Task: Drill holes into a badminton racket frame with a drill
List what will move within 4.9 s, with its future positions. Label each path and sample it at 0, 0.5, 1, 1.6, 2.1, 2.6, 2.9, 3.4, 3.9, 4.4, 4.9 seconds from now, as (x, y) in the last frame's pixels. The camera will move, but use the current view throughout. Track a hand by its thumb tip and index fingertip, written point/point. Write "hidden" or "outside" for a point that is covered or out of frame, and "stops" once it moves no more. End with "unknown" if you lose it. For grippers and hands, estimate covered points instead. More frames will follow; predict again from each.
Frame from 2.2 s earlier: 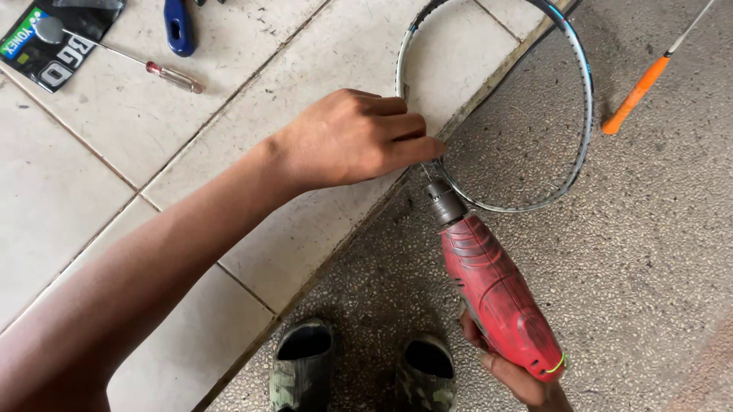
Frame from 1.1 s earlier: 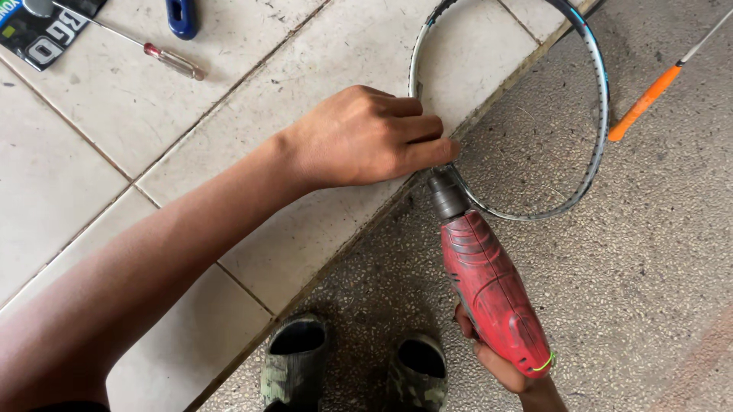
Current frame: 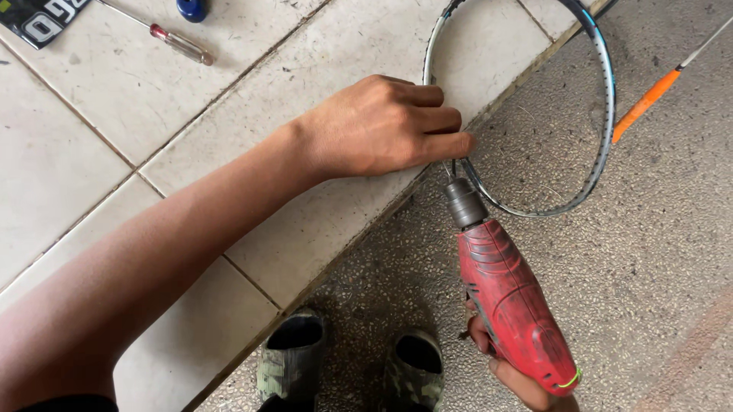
red electric drill: (511, 295) (506, 284) (505, 289) (508, 294) (512, 294) (509, 289) (504, 282) (503, 285) (511, 291) (505, 284) (504, 286)
right hand: (488, 365)/(482, 348) (476, 344)/(469, 301) (482, 350)/(469, 317) (486, 339)/(470, 308) (487, 359)/(474, 325) (484, 354)/(471, 321) (489, 318)/(473, 301) (488, 346)/(466, 308) (490, 357)/(484, 340) (484, 351)/(479, 337) (483, 345)/(470, 325)

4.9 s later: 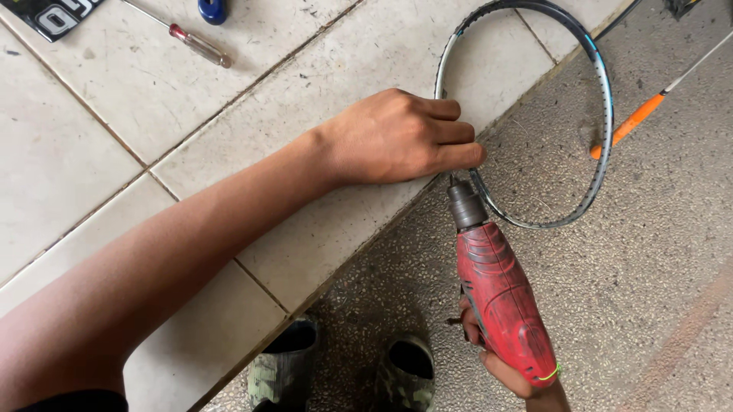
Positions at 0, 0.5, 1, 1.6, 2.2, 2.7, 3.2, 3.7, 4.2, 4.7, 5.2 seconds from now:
red electric drill: (500, 294) (507, 301) (503, 290) (499, 289) (500, 284) (509, 288) (489, 292) (483, 295) (504, 285) (509, 287) (515, 287)
right hand: (478, 352)/(467, 331) (485, 362)/(471, 338) (479, 355)/(472, 340) (477, 351)/(464, 317) (477, 351)/(464, 305) (482, 351)/(470, 309) (474, 348)/(459, 301) (470, 346)/(455, 307) (479, 351)/(473, 327) (481, 349)/(472, 308) (496, 352)/(479, 299)

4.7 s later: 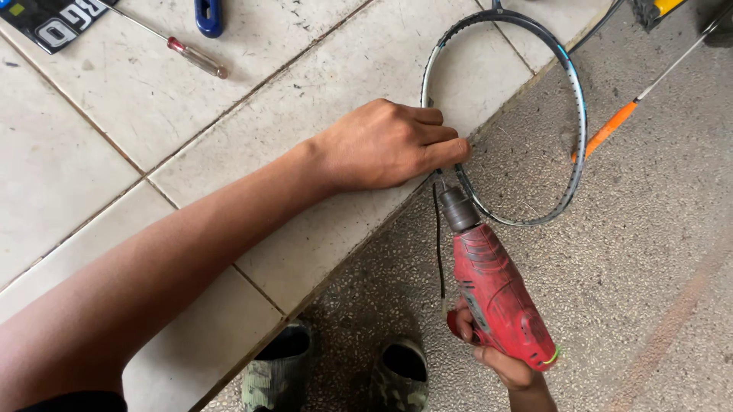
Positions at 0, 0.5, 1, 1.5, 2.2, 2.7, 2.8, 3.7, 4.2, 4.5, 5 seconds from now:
right hand: (472, 348)/(462, 309) (486, 351)/(468, 299) (481, 342)/(464, 293) (466, 353)/(456, 304) (480, 351)/(462, 302) (481, 352)/(463, 306) (482, 358)/(464, 309) (465, 341)/(452, 307) (468, 344)/(458, 318) (483, 343)/(469, 302) (468, 339)/(458, 299)

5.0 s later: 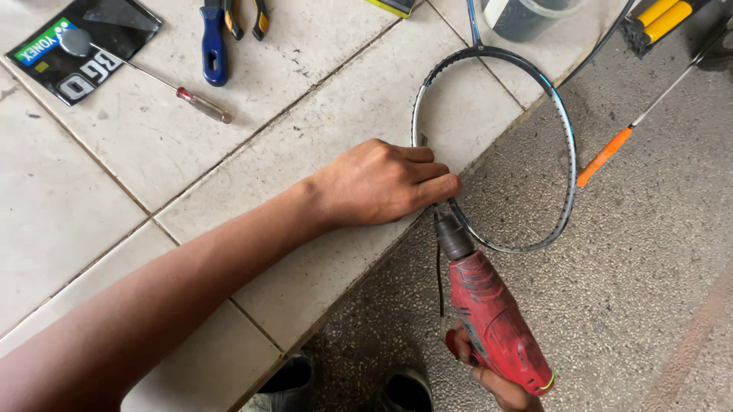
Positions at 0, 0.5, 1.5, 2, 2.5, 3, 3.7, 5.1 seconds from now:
red electric drill: (493, 314) (491, 316) (497, 320) (476, 318) (504, 320) (484, 314) (501, 308) (505, 310)
right hand: (472, 373)/(461, 330) (473, 387)/(468, 365) (482, 360)/(465, 326) (477, 362)/(479, 343) (487, 383)/(466, 332) (467, 363)/(462, 331) (487, 366)/(477, 341) (493, 377)/(473, 324)

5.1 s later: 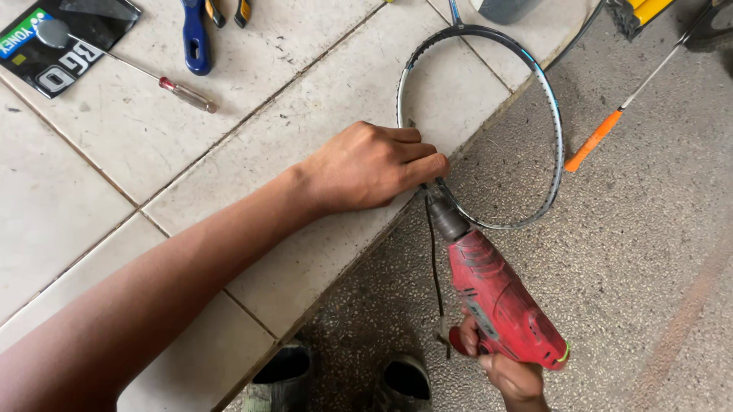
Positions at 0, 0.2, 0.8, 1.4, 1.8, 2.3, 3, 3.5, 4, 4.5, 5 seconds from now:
red electric drill: (497, 293) (501, 293) (491, 289) (480, 292) (497, 288) (490, 285) (493, 288) (508, 309) (478, 144) (413, 56) (432, 42)
unstrung badminton racket with blue handle: (481, 124) (478, 123) (479, 122) (480, 122) (479, 123) (476, 123) (479, 122) (504, 69) outside outside hidden
left hand: (430, 170)/(431, 169) (429, 170)/(428, 170) (428, 168)/(426, 168) (430, 170)/(426, 169) (431, 168)/(430, 170) (431, 169)/(429, 168) (428, 166)/(425, 167) (395, 127)/(420, 138) (255, 73)/(291, 87) outside unknown
right hand: (486, 359)/(466, 308) (489, 357)/(469, 307) (474, 342)/(462, 301) (457, 340)/(454, 303) (483, 343)/(471, 301) (473, 336)/(464, 309) (482, 347)/(466, 301) (490, 358)/(486, 348) (474, 222)/(499, 155) (395, 130)/(434, 73) (516, 109)/(641, 37)

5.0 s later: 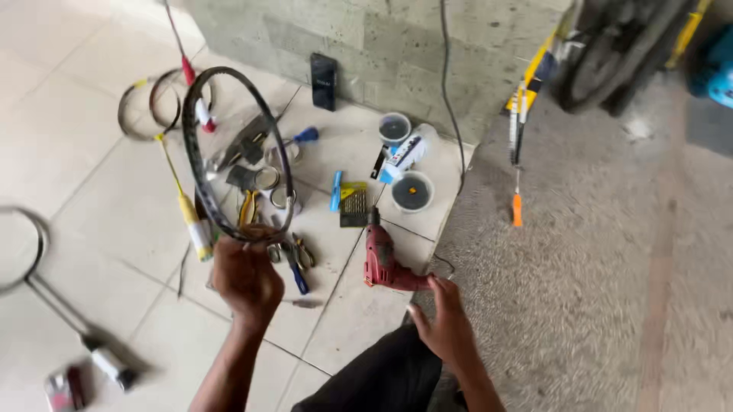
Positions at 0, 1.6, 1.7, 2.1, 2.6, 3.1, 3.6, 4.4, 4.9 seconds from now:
unstrung badminton racket with blue handle: (240, 151) outside (360, 405) outside outside outside (451, 354) (454, 352) (443, 340)
right hand: (407, 308)/(426, 280) outside outside/(399, 396) outside/(464, 357) (433, 375)/(475, 331) (438, 390)/(476, 347) (458, 393)/(508, 372) (461, 401)/(517, 391) (457, 393)/(508, 385)

